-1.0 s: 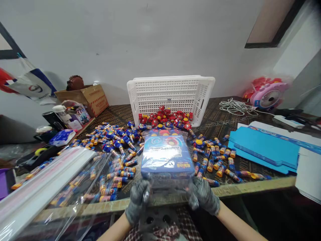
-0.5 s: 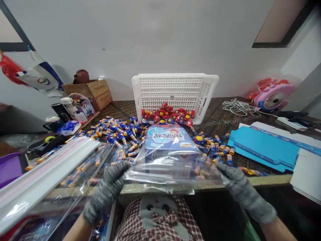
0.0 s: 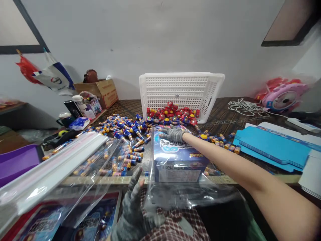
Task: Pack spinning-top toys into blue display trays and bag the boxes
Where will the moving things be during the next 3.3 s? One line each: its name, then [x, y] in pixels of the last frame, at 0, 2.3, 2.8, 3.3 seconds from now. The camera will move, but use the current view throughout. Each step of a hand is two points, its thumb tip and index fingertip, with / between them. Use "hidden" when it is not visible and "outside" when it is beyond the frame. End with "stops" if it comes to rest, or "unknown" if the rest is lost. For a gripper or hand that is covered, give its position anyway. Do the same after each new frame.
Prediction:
blue printed display box: [178, 154] [174, 165] [174, 165] [173, 162]
clear plastic bag: [178, 184] [175, 192] [173, 198] [172, 182]
left hand: [160, 212]/[143, 180] [128, 201]/[125, 198] [128, 188]/[130, 191] [138, 179]/[141, 175]

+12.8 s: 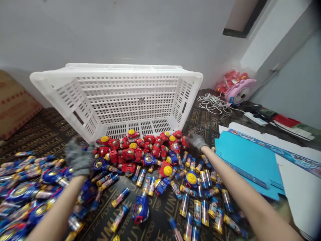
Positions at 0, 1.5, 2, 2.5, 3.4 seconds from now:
red spinning-top toy: [166, 170] outside outside outside [211, 185]
red spinning-top toy: hidden [166, 186] [166, 186] [166, 186] [167, 174]
left hand: [94, 143]/[84, 139] outside/[151, 229] [124, 229]/[125, 222] outside [165, 180]/[167, 166]
right hand: [184, 135]/[187, 135] [147, 237]/[140, 216] outside/[143, 235] outside [216, 188]/[215, 180]

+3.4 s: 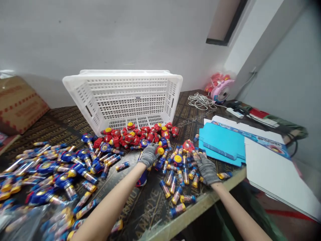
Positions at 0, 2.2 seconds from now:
red spinning-top toy: [159, 151] [131, 181]
right hand: [196, 159]/[196, 155] [145, 186]/[145, 198]

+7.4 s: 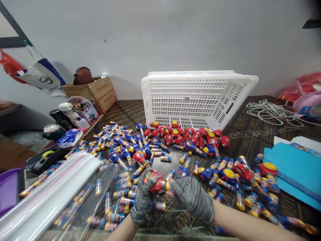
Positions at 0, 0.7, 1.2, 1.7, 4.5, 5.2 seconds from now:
red spinning-top toy: [153, 181] [144, 178] [125, 160] hidden hidden hidden
blue and yellow toy tube: [168, 185] [157, 188] [133, 166] hidden hidden hidden
blue and yellow toy tube: hidden hidden [181, 159] [184, 165] hidden hidden
right hand: [168, 191]/[168, 187] [157, 187]/[157, 192] [182, 156]/[179, 155] [185, 165]/[182, 162] [189, 165]/[186, 162] [148, 154]/[152, 145]

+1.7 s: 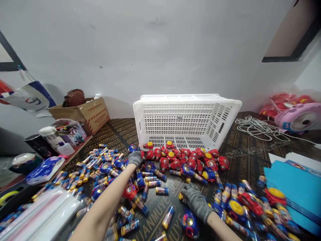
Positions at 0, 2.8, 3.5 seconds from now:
right hand: [185, 199]/[181, 195] [189, 199]/[186, 193] [140, 187]/[145, 174]

